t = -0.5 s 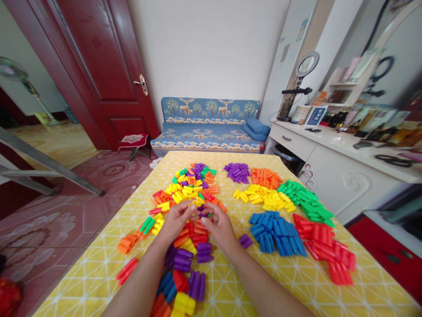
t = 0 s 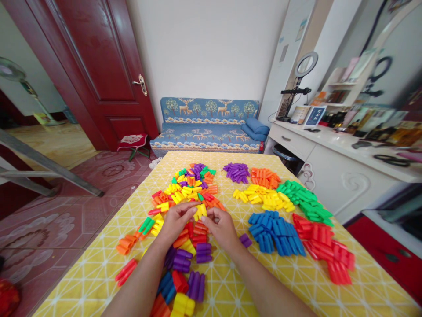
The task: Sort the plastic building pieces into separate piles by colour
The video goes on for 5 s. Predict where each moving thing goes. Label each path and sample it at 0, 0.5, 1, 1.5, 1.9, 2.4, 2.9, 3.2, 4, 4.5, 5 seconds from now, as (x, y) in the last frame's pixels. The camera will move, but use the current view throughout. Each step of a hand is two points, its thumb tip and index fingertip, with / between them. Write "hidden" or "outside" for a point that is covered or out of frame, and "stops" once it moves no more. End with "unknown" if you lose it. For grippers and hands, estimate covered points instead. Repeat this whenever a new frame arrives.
yellow building piece: (200, 211) (224, 209) (245, 206) stops
orange building piece: (215, 228) (215, 228) (215, 228) (205, 217) (206, 208) (212, 207) (211, 207) (212, 207) (276, 171) (262, 169) (264, 169)
orange building piece: (200, 228) (200, 228) (200, 228) (200, 228) (200, 228) (207, 235) (199, 219) (194, 211) (194, 206) (196, 198) (195, 202)
left hand: (197, 209)/(201, 204) (196, 207)/(201, 204) (185, 203)/(188, 199) (202, 222)/(205, 206) (200, 214)/(200, 218) (204, 238)/(215, 226) (201, 223)/(202, 217) (196, 212)/(198, 205) stops
right hand: (202, 217)/(203, 219) (234, 203)/(233, 204) (220, 208)/(217, 203) (205, 227)/(199, 212) (207, 213)/(206, 209) (212, 211)/(211, 213) (213, 209)/(212, 212) (213, 209)/(213, 206) (276, 169)/(278, 168) (263, 165)/(267, 168) (264, 164)/(265, 166)

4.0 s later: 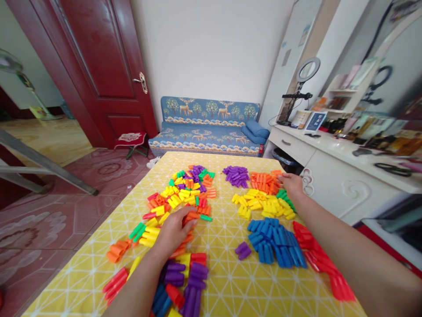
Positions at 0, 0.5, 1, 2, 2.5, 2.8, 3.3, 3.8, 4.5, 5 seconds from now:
orange building piece: (277, 176) (262, 173) (265, 174) hidden hidden hidden hidden hidden hidden hidden
orange building piece: (192, 216) (194, 209) (193, 213) (223, 201) (274, 185) hidden hidden hidden hidden hidden
orange building piece: hidden hidden hidden (178, 249) (178, 249) (178, 249) (178, 249) (177, 246) (192, 226) (202, 218)
orange building piece: (188, 237) (188, 237) (188, 237) (188, 237) (188, 237) (188, 237) (188, 237) (188, 237) (191, 227) (193, 220)
left hand: (195, 220)/(197, 211) (194, 220)/(196, 211) (195, 218)/(197, 210) (197, 217)/(200, 212) (197, 217)/(200, 215) (196, 217)/(199, 216) (187, 210)/(190, 208) (180, 205)/(184, 204) (189, 211)/(193, 209) (198, 221)/(203, 209)
right hand: (277, 174)/(278, 174) (264, 170)/(267, 173) (265, 169)/(265, 170) (228, 196)/(229, 193) (276, 183)/(277, 182) unknown

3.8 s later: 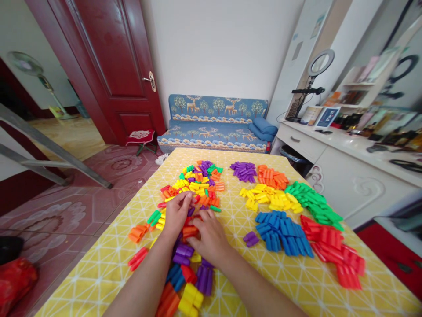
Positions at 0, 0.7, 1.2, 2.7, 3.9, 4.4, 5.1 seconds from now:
orange building piece: (190, 232) (203, 214) (213, 207) (263, 164) (261, 168) hidden hidden
orange building piece: (194, 220) (200, 214) (204, 209) (196, 199) (203, 198) (208, 205) (283, 173)
left hand: (192, 194)/(195, 195) (200, 200)/(203, 200) (209, 209)/(213, 200) (197, 200)/(200, 191) (206, 206)/(203, 190) (203, 203)/(209, 219) (206, 203)/(211, 207)
right hand: (188, 237)/(189, 228) (202, 219)/(205, 215) (209, 212)/(210, 201) (267, 167)/(268, 164) (222, 193)/(220, 187) (209, 210)/(205, 203) (281, 170)/(285, 169)

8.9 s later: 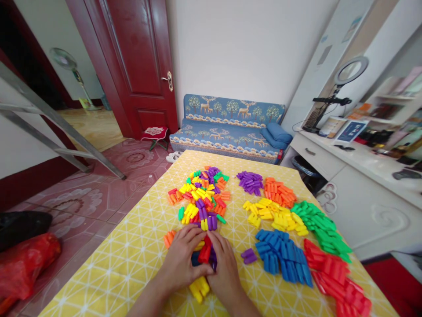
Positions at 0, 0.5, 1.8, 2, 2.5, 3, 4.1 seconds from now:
red building piece: (205, 251) (206, 243) (210, 247) (206, 251) (329, 302) (333, 314) hidden
purple two-tube building piece: (249, 256) (249, 256) (249, 256) (249, 256) (249, 256) (249, 256) (243, 185)
left hand: (211, 264)/(211, 236) (198, 235)/(204, 228) stops
right hand: (210, 259)/(208, 234) (211, 257)/(210, 235) (211, 248)/(207, 234) (212, 253)/(203, 247) (315, 292)/(317, 285) (279, 277)/(268, 266) (243, 188)/(243, 186)

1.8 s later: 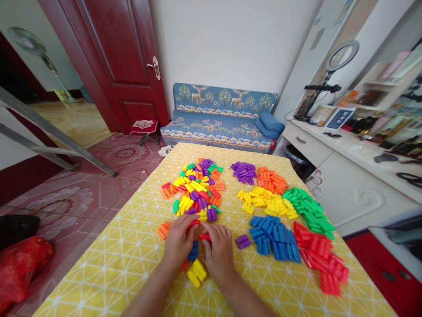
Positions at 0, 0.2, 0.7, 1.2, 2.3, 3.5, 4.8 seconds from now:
red building piece: (205, 237) (202, 241) (315, 276) (319, 285) hidden hidden hidden
purple two-tube building piece: (243, 241) (243, 241) (243, 241) (243, 241) (237, 176) hidden hidden
purple three-tube building piece: (211, 253) (211, 253) (211, 253) (211, 253) (211, 253) (212, 256) (234, 174)
right hand: (207, 238)/(202, 224) (207, 242)/(199, 237) (303, 269)/(305, 262) (271, 258)/(261, 249) (237, 179)/(237, 177) (213, 265)/(204, 260) (234, 171)/(231, 170)

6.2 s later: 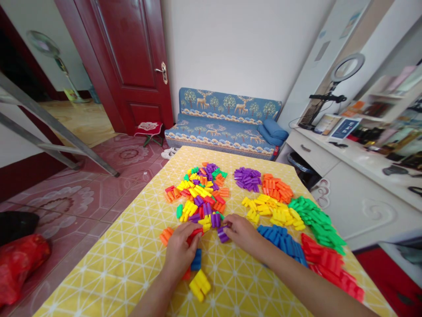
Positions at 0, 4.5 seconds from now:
right hand: (226, 232)/(222, 226) (229, 198)/(227, 196)

